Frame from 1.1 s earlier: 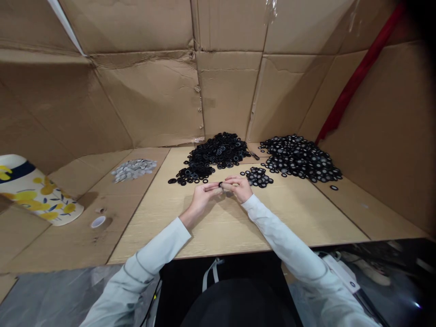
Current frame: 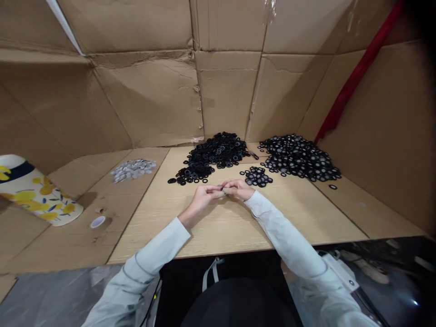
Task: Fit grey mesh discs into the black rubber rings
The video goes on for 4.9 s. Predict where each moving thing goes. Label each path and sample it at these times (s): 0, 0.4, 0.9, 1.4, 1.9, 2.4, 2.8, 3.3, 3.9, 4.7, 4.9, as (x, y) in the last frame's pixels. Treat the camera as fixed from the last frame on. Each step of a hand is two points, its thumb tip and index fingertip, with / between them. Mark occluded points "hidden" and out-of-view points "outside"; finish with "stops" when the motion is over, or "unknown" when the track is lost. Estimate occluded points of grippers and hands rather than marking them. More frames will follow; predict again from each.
left hand: (227, 194)/(227, 190) (226, 191)/(222, 186) (225, 191)/(224, 188) (228, 195)/(228, 186) (225, 192)/(223, 184) (224, 192)/(219, 182) (226, 193)/(221, 186) (222, 189)/(215, 183) (220, 185)/(217, 181) (222, 191)/(220, 186) (219, 186)/(215, 181)
right hand: (221, 192)/(224, 194) (220, 185)/(219, 190) (221, 189)/(221, 190) (222, 191)/(221, 191) (220, 187)/(218, 187) (219, 187)/(220, 190) (218, 185)/(222, 189) (220, 186)/(222, 189) (223, 181)/(223, 187) (219, 189)/(220, 189) (219, 184)/(218, 186)

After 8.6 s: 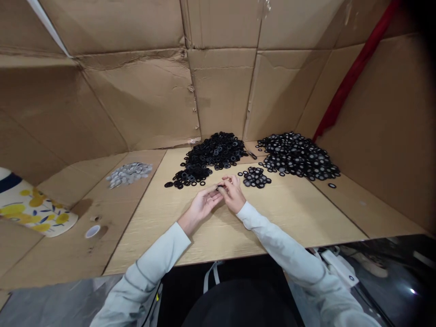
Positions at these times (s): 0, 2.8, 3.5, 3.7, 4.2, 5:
left hand: (217, 187)/(219, 185) (207, 184)/(205, 183) (211, 182)/(209, 181) (211, 182)/(211, 182) (206, 179)/(213, 181) (215, 184)/(213, 180)

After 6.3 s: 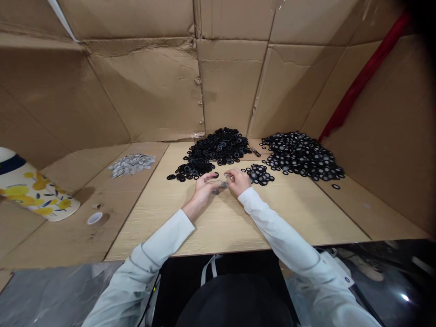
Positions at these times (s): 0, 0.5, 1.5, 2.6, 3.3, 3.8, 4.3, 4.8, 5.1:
right hand: (227, 176)/(223, 175) (221, 178)/(220, 176) (220, 179)/(221, 176) (238, 184)/(223, 184) (223, 179)/(224, 179) (220, 177)/(221, 178) (221, 176)/(223, 177) (220, 177)/(222, 179) (221, 177)/(224, 180)

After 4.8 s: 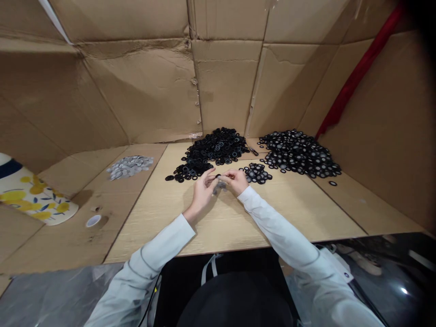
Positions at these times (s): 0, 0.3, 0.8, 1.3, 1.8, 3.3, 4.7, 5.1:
left hand: (219, 179)/(217, 170) (221, 181)/(219, 175) (223, 183)/(222, 175) (224, 185)/(218, 178) (219, 181)/(211, 176) (223, 184)/(222, 177) (222, 181)/(217, 178) (221, 180)/(216, 172)

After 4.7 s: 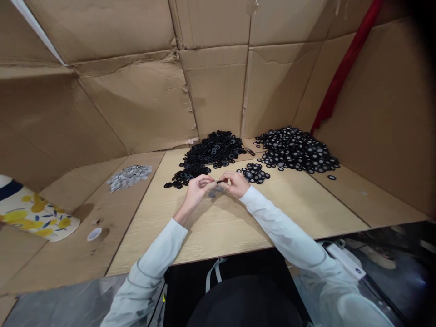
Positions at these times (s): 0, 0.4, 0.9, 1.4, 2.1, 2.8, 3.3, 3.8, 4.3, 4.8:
black rubber ring: (220, 182) (218, 179) (219, 182) (233, 172) hidden hidden hidden hidden hidden hidden
grey mesh disc: (220, 182) (218, 179) (219, 182) (233, 172) hidden hidden hidden hidden hidden hidden
left hand: (218, 185)/(214, 182) (217, 183)/(212, 177) (216, 182)/(214, 180) (205, 186)/(209, 179) (187, 184)/(193, 178) (208, 182)/(209, 185) (212, 187)/(208, 183) (218, 190)/(215, 186) stops
right hand: (217, 184)/(218, 185) (216, 179)/(216, 181) (216, 184)/(216, 186) (232, 173)/(231, 174) (229, 180)/(229, 180) (220, 194)/(222, 191) (217, 193)/(218, 187) (216, 187)/(218, 183) (215, 189)/(219, 190) (213, 188)/(214, 187)

